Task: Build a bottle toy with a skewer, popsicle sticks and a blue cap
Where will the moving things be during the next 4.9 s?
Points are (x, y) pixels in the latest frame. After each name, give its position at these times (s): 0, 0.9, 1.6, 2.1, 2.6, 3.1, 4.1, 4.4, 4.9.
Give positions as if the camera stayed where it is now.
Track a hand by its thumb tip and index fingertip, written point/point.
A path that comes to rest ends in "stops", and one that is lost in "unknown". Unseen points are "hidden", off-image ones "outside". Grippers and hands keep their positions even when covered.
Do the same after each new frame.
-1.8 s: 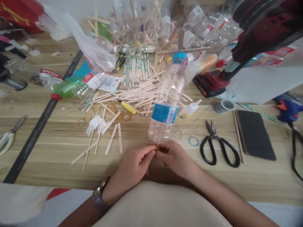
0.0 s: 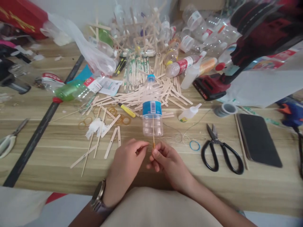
clear bottle toy with blue label, cap and skewer: (152, 108) (142, 109) (136, 112) (138, 113) (142, 112) (132, 110) (157, 107) (145, 112) (151, 106)
yellow rubber band: (154, 145) (152, 146) (152, 144) (151, 148) (151, 149) (153, 146) (155, 149) (151, 151) (155, 148)
left hand: (142, 146)/(148, 145) (159, 151)/(152, 155) (160, 147)/(154, 151) (158, 151)/(151, 156) (157, 150)/(151, 156) (154, 148)/(156, 151) (150, 148)/(156, 152) (149, 157)/(151, 162) (160, 152)/(158, 157)
right hand: (151, 148)/(154, 154) (152, 150)/(150, 153) (166, 147)/(168, 156) (159, 152)/(165, 167) (146, 163)/(160, 170) (149, 151)/(154, 161) (155, 156)/(156, 167) (152, 160)/(151, 167) (154, 155)/(154, 166)

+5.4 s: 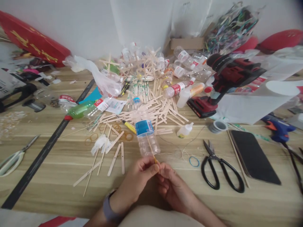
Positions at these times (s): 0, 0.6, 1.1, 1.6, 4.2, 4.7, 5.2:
clear bottle toy with blue label, cap and skewer: (144, 127) (149, 127) (148, 129) (145, 126) (150, 129) stops
yellow rubber band: (156, 161) (156, 168) (157, 167) (158, 163) (155, 163) stops
left hand: (164, 164)/(159, 171) (161, 169)/(158, 176) (163, 169)/(157, 175) (156, 170)/(160, 170) unknown
right hand: (161, 168)/(162, 174) (163, 165)/(168, 180) (156, 177)/(165, 186) (156, 168)/(161, 176) (133, 182)/(132, 206) (167, 198)/(181, 217) outside

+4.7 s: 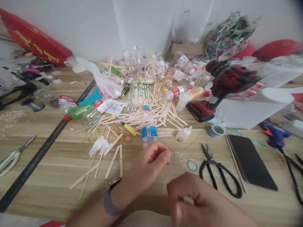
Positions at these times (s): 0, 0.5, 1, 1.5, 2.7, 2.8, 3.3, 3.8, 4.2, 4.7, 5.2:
clear bottle toy with blue label, cap and skewer: (149, 130) (149, 130) (149, 130) (149, 130) (149, 128) (148, 128) (146, 142) (140, 144) (135, 140) (130, 138) (134, 139)
thin beige string: (181, 158) (181, 158) (181, 158) (168, 147) (184, 151) (184, 151) (164, 154) (161, 150) (170, 154) (169, 154) (167, 156)
small white glue bottle: (183, 134) (183, 134) (183, 134) (183, 134) (196, 125) stops
yellow rubber band: (153, 166) (153, 166) (153, 166) (153, 166) (144, 163) (142, 164) (136, 192) (125, 194) (122, 181) (118, 180) hidden
left hand: (176, 153)/(177, 161) outside (161, 163)/(157, 177) (158, 149)/(156, 154) (154, 126)/(138, 114) (152, 126)/(137, 114) (152, 144)/(148, 126) (143, 139)/(139, 126) (142, 140)/(129, 124) (136, 138)/(124, 125) (145, 141)/(137, 125)
right hand: (165, 202)/(178, 221) outside (231, 155)/(224, 164) (185, 148)/(181, 155) (189, 128)/(195, 130) (189, 129)/(193, 129) (170, 146)/(168, 136) (167, 153)/(166, 162) (184, 162)/(181, 169) (187, 161)/(183, 167) (182, 165)/(177, 171)

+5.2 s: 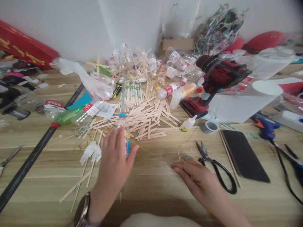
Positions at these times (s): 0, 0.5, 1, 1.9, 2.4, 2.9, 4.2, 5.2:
clear bottle toy with blue label, cap and skewer: (125, 144) (115, 150) stops
black scissors: (213, 164) (213, 164) (213, 164) (206, 165) (216, 172) hidden (200, 197) (213, 164)
thin beige string: (161, 159) (169, 163) (163, 160) (175, 160) (177, 162) (178, 160) (171, 157) (135, 168)
left hand: (137, 145)/(128, 129) (153, 169)/(157, 171) (143, 163)/(147, 152) (170, 166)/(172, 173) (173, 165)/(174, 171) (175, 163)/(175, 169) (174, 163)/(173, 172) (173, 165)/(171, 173)
right hand: (176, 167)/(172, 173) (184, 167)/(181, 172) (186, 161)/(182, 165) (198, 164)/(196, 158) (214, 176)/(217, 166) unknown

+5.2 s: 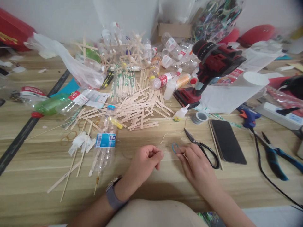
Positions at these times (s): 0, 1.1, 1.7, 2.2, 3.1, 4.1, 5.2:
blue plastic ring: (176, 149) (164, 155) (166, 160) (169, 167) (169, 173) (164, 161) (163, 161)
thin beige string: (127, 156) (127, 156) (127, 156) (128, 156) (129, 157) (121, 148) (120, 150)
left hand: (164, 152)/(162, 160) (167, 156)/(163, 163) (166, 161)/(165, 170) (165, 166)/(166, 170) (163, 167)/(162, 171) (167, 160)/(158, 165) (164, 160)/(158, 168)
right hand: (178, 152)/(176, 156) (169, 155)/(165, 158) (172, 157)/(168, 159) (169, 152)/(168, 154) (162, 150)/(161, 153) (169, 158)/(170, 160) (169, 171)/(165, 178)

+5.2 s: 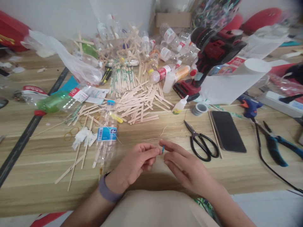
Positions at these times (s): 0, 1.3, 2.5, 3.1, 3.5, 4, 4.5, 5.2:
blue plastic ring: (163, 150) (161, 162) (161, 160) (163, 153) (160, 157) (161, 160) (161, 158) (164, 156)
left hand: (164, 149)/(159, 157) (160, 155)/(159, 159) (162, 150)/(155, 155) (157, 150)/(155, 155) (155, 153)/(158, 158) (156, 155)/(157, 162) (154, 152)/(159, 156) (152, 158)/(159, 157)
right hand: (170, 160)/(165, 166) (165, 155)/(162, 158) (165, 152)/(160, 153) (171, 148)/(171, 155) (170, 150)/(170, 160) (171, 158)/(171, 166) (170, 147)/(171, 157) (165, 147)/(163, 148)

